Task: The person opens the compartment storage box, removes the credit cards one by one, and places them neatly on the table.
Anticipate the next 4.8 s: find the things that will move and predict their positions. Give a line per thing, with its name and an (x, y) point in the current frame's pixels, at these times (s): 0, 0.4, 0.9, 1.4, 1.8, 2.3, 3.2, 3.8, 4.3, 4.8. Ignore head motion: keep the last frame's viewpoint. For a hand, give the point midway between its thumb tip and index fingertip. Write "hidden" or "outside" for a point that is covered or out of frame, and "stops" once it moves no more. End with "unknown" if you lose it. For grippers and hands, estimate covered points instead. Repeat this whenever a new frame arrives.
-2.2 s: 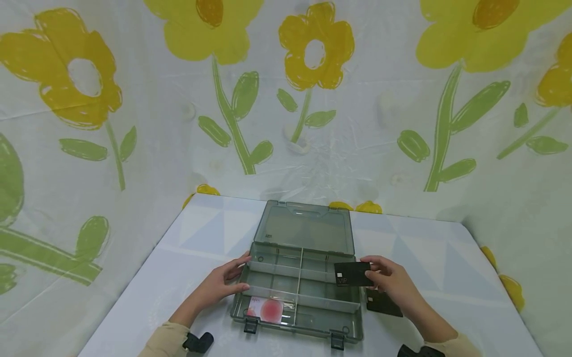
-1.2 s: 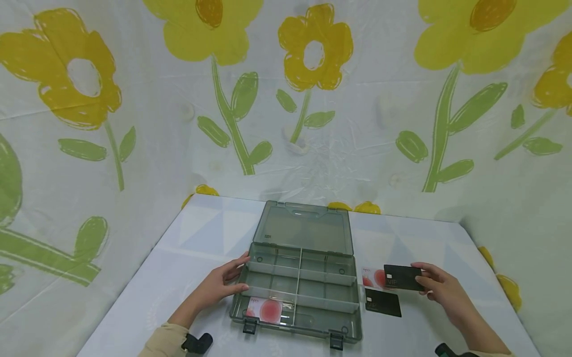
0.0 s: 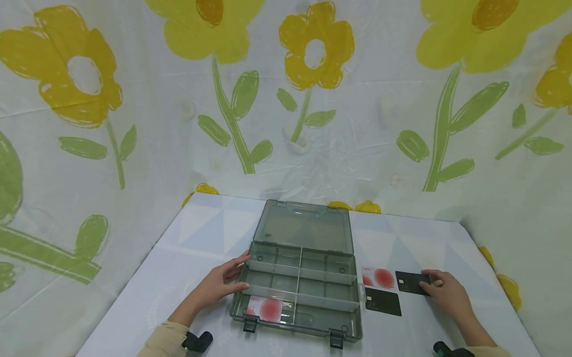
right hand: (423, 280) (424, 281) (426, 280) (417, 276) (408, 272) (392, 270) (353, 273) (333, 279) (310, 283) (291, 289)

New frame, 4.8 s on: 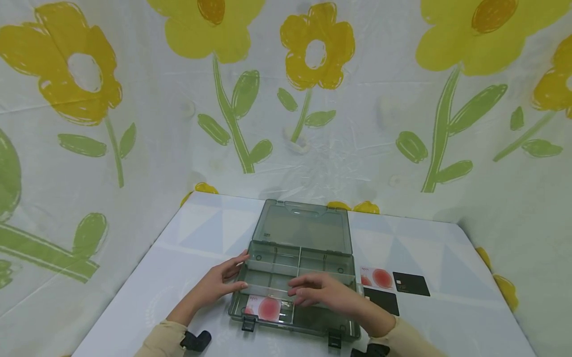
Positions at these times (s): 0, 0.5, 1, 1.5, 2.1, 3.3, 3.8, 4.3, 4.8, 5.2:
white and red credit card: (263, 307) (263, 307) (263, 307) (260, 307) (254, 306) (249, 303) (246, 302) stops
right hand: (290, 289) (282, 295) (268, 305) (263, 302) (264, 300) (265, 291) (262, 288) (255, 291) (251, 293) (248, 294)

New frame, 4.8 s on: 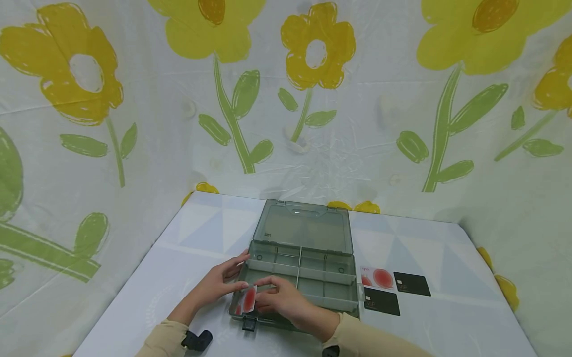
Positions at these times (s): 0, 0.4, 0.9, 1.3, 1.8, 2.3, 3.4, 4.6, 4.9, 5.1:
white and red credit card: (246, 301) (245, 302) (248, 301) (251, 300) (258, 301) (267, 298) (300, 287) (348, 288) (363, 288) (376, 289)
right hand: (252, 293) (249, 293) (251, 295) (255, 296) (265, 296) (274, 295) (308, 282) (356, 280) (373, 281) (383, 281)

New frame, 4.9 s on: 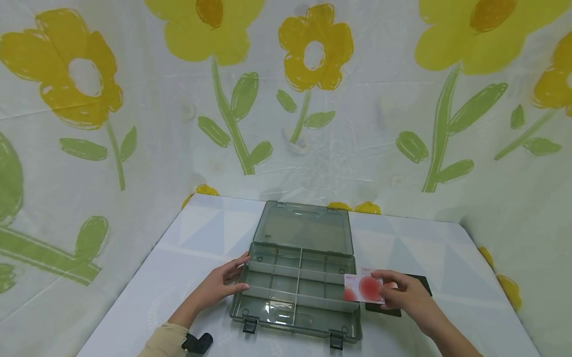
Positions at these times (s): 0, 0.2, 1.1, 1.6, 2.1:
white and red credit card: (364, 289) (377, 290) (414, 301) (420, 308) hidden
right hand: (373, 282) (383, 282) (421, 296) (428, 304) unknown

